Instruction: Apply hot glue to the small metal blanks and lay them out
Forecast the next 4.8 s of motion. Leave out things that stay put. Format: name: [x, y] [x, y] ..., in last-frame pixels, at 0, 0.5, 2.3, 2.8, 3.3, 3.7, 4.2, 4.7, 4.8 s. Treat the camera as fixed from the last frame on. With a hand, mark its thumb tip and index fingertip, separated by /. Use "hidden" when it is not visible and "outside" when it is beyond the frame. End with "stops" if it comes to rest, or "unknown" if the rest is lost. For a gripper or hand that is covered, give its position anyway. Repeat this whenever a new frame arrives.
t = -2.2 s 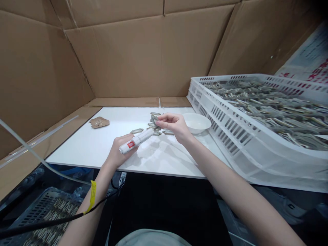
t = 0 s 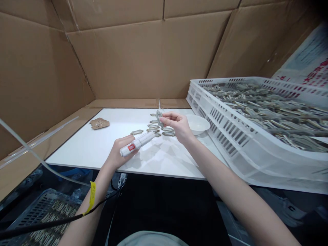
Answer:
white hot glue gun: [136, 144] [136, 143] [87, 133] [87, 131] [86, 129] [84, 131] stops
small hexagonal metal blank: [159, 118] [160, 118] [137, 122] stops
left hand: [138, 147]/[132, 152] [137, 145]/[133, 150] [97, 133]/[95, 133] [95, 131]/[93, 135] [88, 127]/[65, 118] [110, 135]/[103, 123] [116, 137]/[119, 136] stops
right hand: [159, 119]/[161, 118] [161, 118]/[162, 117] [139, 122]/[138, 121] [150, 115]/[149, 114] [166, 118]/[167, 115] [165, 119]/[166, 115] [171, 125]/[172, 124] stops

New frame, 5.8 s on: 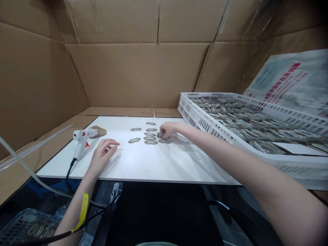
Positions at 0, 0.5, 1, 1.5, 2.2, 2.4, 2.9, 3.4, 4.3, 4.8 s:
stack of metal blanks: [162, 135] [164, 134] [164, 135] [165, 141] [162, 137] [156, 122] [150, 122] [150, 121] [150, 121] [138, 116]
left hand: [117, 146]/[119, 146] [117, 146]/[119, 146] [117, 146]/[119, 146] [117, 146]/[119, 146] [118, 146]/[120, 147] [118, 146]/[120, 147] [118, 146]/[121, 148] [118, 146]/[121, 148] [117, 146]/[120, 148] [128, 109]/[139, 113]
right hand: [165, 138]/[163, 135] [167, 139]/[167, 136] [167, 140]/[168, 137] [166, 146]/[168, 142] [164, 142]/[165, 139] [157, 129]/[157, 126] [153, 126]/[153, 124] [153, 125]/[152, 123] [152, 125]/[151, 123] [140, 120]/[138, 117]

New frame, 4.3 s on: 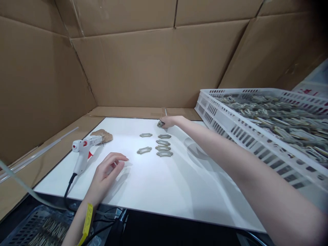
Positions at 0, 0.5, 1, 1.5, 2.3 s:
stack of metal blanks: [161, 124] [148, 120] [164, 125] [174, 134] [174, 140]
left hand: [123, 161]/[127, 163] [137, 113]/[150, 117] [158, 116]/[167, 134] [165, 125]/[161, 138] [165, 122]/[160, 132]
right hand: [164, 130]/[162, 126] [151, 125]/[148, 122] [164, 129]/[159, 122] [168, 133]/[168, 132] [167, 131]/[164, 132]

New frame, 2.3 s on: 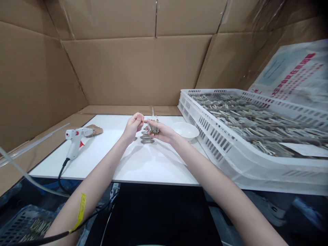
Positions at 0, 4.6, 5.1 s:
right hand: [147, 120]/[146, 123] [225, 93]/[223, 94] [221, 95]/[219, 95]

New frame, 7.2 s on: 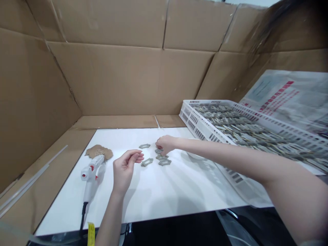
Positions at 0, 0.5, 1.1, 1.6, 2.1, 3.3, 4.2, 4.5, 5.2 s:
small hexagonal metal blank: [147, 162] [147, 162] [147, 162] [147, 162] [147, 162] hidden [141, 174] [142, 173] hidden
stack of metal blanks: [159, 150] [160, 153] [162, 154] [161, 160] [144, 144] [143, 165] [147, 157] [153, 156] [162, 152]
left hand: [137, 153]/[141, 153] [137, 152]/[140, 153] [137, 152]/[140, 153] [138, 152]/[140, 152] [137, 153]/[140, 153] [137, 152]/[140, 152] [139, 169]/[141, 169] [140, 168]/[141, 167] [149, 141]/[152, 142]
right hand: [163, 155]/[160, 150] [164, 158]/[161, 152] [166, 160]/[164, 155] [165, 165]/[163, 158] [148, 150]/[144, 143] [150, 169]/[142, 162] [150, 165]/[148, 161] [155, 162]/[151, 157] [166, 142]/[159, 144]

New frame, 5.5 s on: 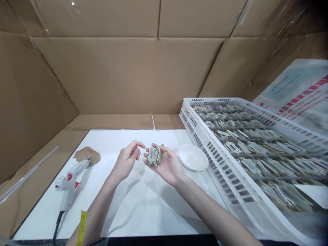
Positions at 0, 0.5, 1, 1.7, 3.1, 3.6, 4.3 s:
stack of metal blanks: [154, 156] [165, 152] [170, 151] [171, 150] [167, 154] stops
left hand: [140, 148]/[145, 149] [157, 151]/[160, 152] [157, 151]/[159, 154] [158, 153]/[160, 155] [160, 152]/[161, 155] [161, 154]/[165, 157] [162, 149]/[159, 155]
right hand: [158, 148]/[153, 146] [161, 154]/[164, 143] [163, 154]/[167, 141] [165, 151]/[170, 140] [160, 158]/[163, 141] [161, 161]/[169, 140] [162, 161]/[170, 140]

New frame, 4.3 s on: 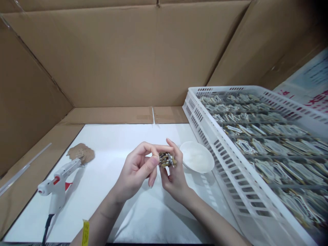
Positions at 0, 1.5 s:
left hand: [157, 155]/[154, 161] [154, 161]/[164, 162]
right hand: [159, 164]/[168, 142] [165, 165]/[186, 145]

